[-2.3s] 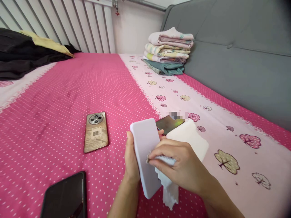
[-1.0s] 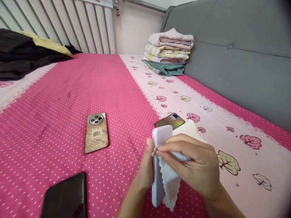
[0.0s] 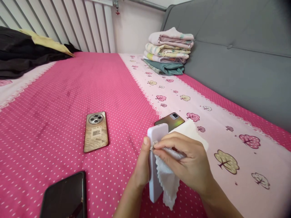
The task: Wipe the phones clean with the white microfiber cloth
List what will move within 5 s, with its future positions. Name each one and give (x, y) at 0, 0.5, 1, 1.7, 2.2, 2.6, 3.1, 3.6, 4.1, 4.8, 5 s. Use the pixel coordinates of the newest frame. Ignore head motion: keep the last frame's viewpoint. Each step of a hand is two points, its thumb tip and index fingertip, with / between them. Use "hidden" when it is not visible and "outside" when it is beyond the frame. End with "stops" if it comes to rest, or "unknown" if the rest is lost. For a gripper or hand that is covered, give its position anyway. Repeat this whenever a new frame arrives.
lavender-cased phone: (155, 162) (153, 156) (146, 152) (138, 151) (138, 152) (136, 150) (139, 149) (150, 151) (156, 154) (163, 148) (164, 149)
white scalloped microfiber cloth: (168, 178) (166, 185) (166, 196) (173, 196) (177, 188) (179, 179) (170, 193) (169, 181) (170, 174) (182, 172) (183, 173)
left hand: (148, 136)/(168, 140) (140, 133)/(164, 136) (127, 130)/(153, 128) (118, 132)/(140, 124) (117, 133)/(138, 124) (114, 132)/(136, 127) (127, 130)/(141, 134) (146, 130)/(143, 126) (154, 137)/(152, 124) (184, 162)/(165, 125) (185, 167)/(166, 125)
right hand: (159, 149)/(155, 148) (152, 162)/(147, 163) (149, 184)/(143, 185) (154, 184)/(150, 187) (163, 169)/(159, 173) (170, 152)/(166, 156) (148, 171)/(145, 172) (158, 150)/(152, 154) (166, 143)/(163, 144) (181, 142)/(181, 143) (181, 141)/(182, 142)

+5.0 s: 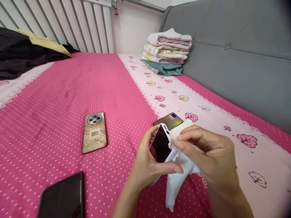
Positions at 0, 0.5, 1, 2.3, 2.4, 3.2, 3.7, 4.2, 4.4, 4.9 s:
lavender-cased phone: (161, 150) (164, 147) (164, 149) (141, 154) (140, 154) (145, 148) (148, 148) (151, 148) (152, 147) (149, 144)
white scalloped microfiber cloth: (179, 173) (177, 175) (177, 168) (159, 177) (160, 177) (166, 166) (165, 168) (165, 169) stops
left hand: (182, 167)/(163, 126) (183, 167)/(154, 122) (183, 180)/(155, 123) (142, 136)/(138, 120) (135, 131)/(135, 119) (141, 133)/(148, 129) (146, 137)/(155, 133) (150, 139)/(158, 133) (149, 139)/(158, 135) (153, 141)/(158, 135)
right hand: (178, 141)/(179, 143) (176, 136)/(176, 135) (174, 135)/(174, 134) (147, 145)/(144, 141) (146, 146)/(144, 142) (169, 134)/(169, 130) (165, 136)/(161, 131) (167, 140)/(160, 135) (171, 136)/(164, 131) (166, 138)/(161, 132)

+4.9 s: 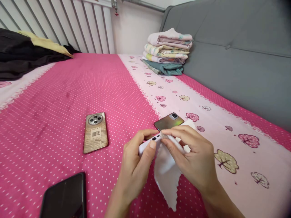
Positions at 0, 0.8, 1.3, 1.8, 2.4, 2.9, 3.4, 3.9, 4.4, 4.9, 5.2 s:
lavender-cased phone: (150, 144) (149, 149) (147, 144) (140, 150) (137, 147) (134, 145) (141, 139) (141, 139) (143, 138) (141, 136) (144, 133)
white scalloped microfiber cloth: (167, 171) (166, 177) (165, 171) (163, 177) (162, 177) (163, 177) (163, 171) (164, 168) (165, 166) (165, 170) (164, 162)
left hand: (154, 141)/(159, 135) (158, 148)/(163, 139) (150, 144)/(156, 137) (147, 146)/(146, 139) (148, 141)/(142, 133) (146, 139)/(142, 137) (137, 135)/(136, 135) (131, 131)/(130, 135) (132, 132)/(131, 136) (133, 128)/(132, 131) (145, 134)/(142, 126)
right hand: (167, 139)/(163, 132) (166, 144)/(158, 141) (165, 136)/(161, 129) (154, 143)/(150, 140) (149, 148)/(153, 158) (158, 144)/(154, 142) (156, 138)/(151, 131) (162, 135)/(158, 132) (165, 136)/(160, 134) (161, 138)/(157, 140) (163, 131)/(158, 125)

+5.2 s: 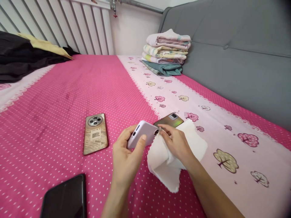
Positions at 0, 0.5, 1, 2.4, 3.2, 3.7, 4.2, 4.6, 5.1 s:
lavender-cased phone: (144, 134) (167, 154) (149, 142) (156, 142) (161, 146) (156, 144) (155, 141) (153, 141) (152, 135)
white scalloped microfiber cloth: (164, 162) (170, 185) (166, 172) (170, 180) (172, 181) (169, 182) (171, 180) (168, 181) (165, 183)
left hand: (145, 135)/(142, 126) (172, 167)/(168, 132) (166, 150)/(153, 129) (176, 163)/(161, 131) (184, 174)/(158, 130) (176, 168)/(160, 131) (175, 166)/(155, 125) (172, 162)/(156, 128) (170, 161)/(150, 123)
right hand: (162, 131)/(158, 125) (160, 134)/(153, 128) (161, 131)/(161, 129) (169, 153)/(163, 153) (171, 141)/(168, 142) (167, 152)/(165, 153) (168, 146)/(162, 145) (162, 151)/(157, 152) (156, 152)/(149, 152)

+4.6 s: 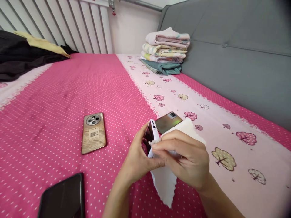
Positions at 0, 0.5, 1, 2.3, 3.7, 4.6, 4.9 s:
lavender-cased phone: (150, 139) (149, 134) (150, 135) (144, 157) (152, 164) (151, 164) (155, 166)
white scalloped microfiber cloth: (164, 179) (161, 181) (162, 181) (175, 148) (175, 173) (180, 188) (179, 176)
left hand: (169, 160)/(153, 126) (167, 159)/(148, 122) (162, 158)/(147, 122) (129, 129)/(164, 136) (147, 133)/(170, 148) (152, 135)/(160, 134) (155, 136)/(169, 142)
right hand: (159, 150)/(153, 150) (153, 151)/(145, 150) (152, 155)/(147, 157) (182, 121)/(182, 115) (161, 131)/(159, 126) (150, 157)/(145, 161) (162, 133)/(157, 133)

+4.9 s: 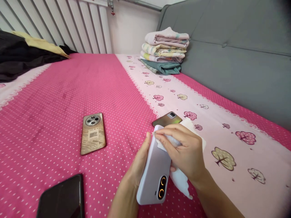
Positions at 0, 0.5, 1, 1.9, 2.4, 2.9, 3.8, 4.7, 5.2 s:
lavender-cased phone: (155, 167) (155, 166) (152, 165) (152, 164) (152, 164) (148, 160) (150, 161) (145, 158) (149, 162)
white scalloped microfiber cloth: (179, 177) (179, 175) (178, 181) (180, 177) (178, 174) (173, 173) (179, 169) (173, 178) (175, 159)
left hand: (154, 136)/(169, 142) (151, 134)/(173, 145) (154, 136)/(163, 134) unknown
right hand: (161, 133)/(157, 133) (159, 136)/(158, 124) (157, 146)/(146, 142) (163, 137)/(154, 135) (164, 133)/(159, 129) (155, 171)/(148, 177) (171, 129)/(165, 127) (162, 156)/(156, 162) (173, 127)/(168, 124)

